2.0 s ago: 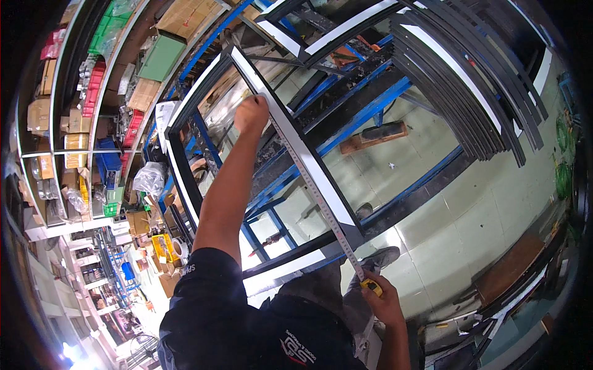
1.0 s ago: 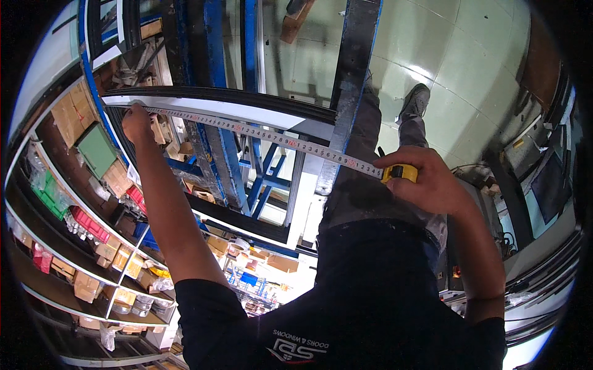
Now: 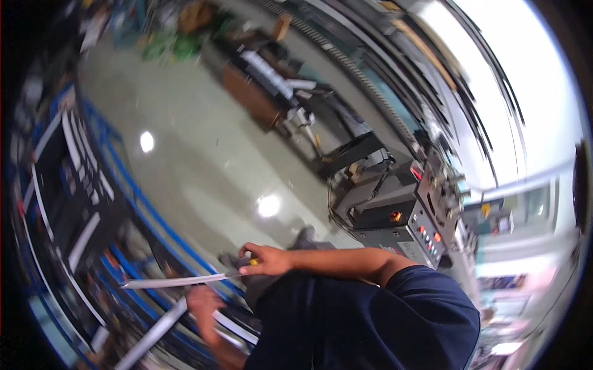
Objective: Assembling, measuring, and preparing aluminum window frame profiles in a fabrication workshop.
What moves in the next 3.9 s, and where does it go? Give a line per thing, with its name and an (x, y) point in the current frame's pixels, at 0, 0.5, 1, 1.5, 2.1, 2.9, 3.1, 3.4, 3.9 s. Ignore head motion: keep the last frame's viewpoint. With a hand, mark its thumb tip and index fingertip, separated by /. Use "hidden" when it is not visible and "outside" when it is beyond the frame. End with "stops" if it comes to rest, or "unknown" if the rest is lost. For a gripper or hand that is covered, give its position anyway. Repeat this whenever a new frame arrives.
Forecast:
yellow tape measure: (252, 263) (383, 253) (421, 228) stops
left hand: (203, 302)/(205, 302) (307, 240)/(298, 246) (421, 253)/(417, 251) (406, 208)/(403, 203) (395, 192)/(383, 191) (393, 203)/(386, 204) stops
right hand: (243, 272)/(242, 256) (375, 245)/(369, 247) (415, 226)/(416, 224) (423, 247)/(421, 246) (486, 224)/(494, 221) (492, 220)/(496, 215) stops

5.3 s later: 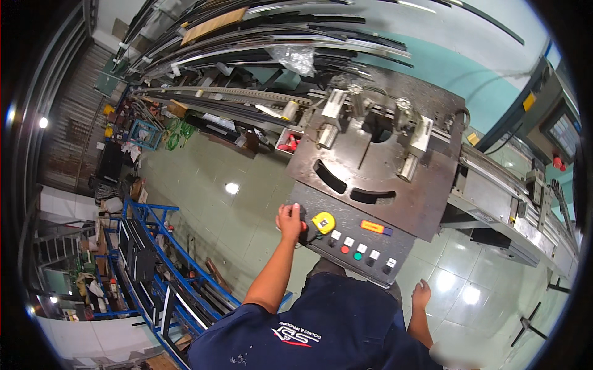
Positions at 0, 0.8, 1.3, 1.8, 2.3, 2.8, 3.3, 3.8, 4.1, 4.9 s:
long dark gray aluminum profile strip: hidden (229, 356) (229, 356) (226, 357) (212, 368) (181, 360) (200, 359) (201, 355) (181, 354) (163, 325)
left hand: (297, 206)/(296, 209) (277, 255)/(276, 253) (254, 331)/(252, 333) (243, 344)/(248, 342) (225, 343)/(230, 337) (199, 349)/(206, 340) (196, 362)/(193, 351) (201, 358)/(198, 348) (186, 352)/(184, 341) (182, 325)/(178, 310)
right hand: (418, 284)/(421, 281) (339, 267)/(335, 267) (245, 339)/(249, 338) (219, 332)/(217, 339) (274, 286)/(281, 281) (226, 317)/(232, 306) (308, 278)/(316, 275) (301, 268)/(311, 265) (270, 284)/(278, 281) (270, 280)/(276, 283)

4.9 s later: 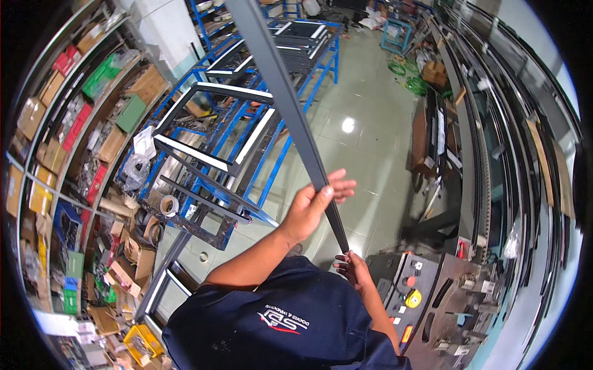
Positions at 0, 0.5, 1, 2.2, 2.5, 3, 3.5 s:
long dark gray aluminum profile strip: (302, 137) (303, 140) (277, 130) (457, 303) (441, 315) (469, 258) (483, 184)
left hand: (332, 190)/(344, 173) (304, 144)/(311, 125) (266, 116)/(288, 112) (382, 275)/(371, 276) (381, 280)/(369, 269) (434, 206)/(429, 193) (479, 165)/(473, 158)
right hand: (351, 252)/(344, 255) (359, 258)/(352, 265) (359, 268)/(352, 271) (420, 294)/(410, 288) outside (404, 330)/(405, 327) (424, 297)/(422, 297)

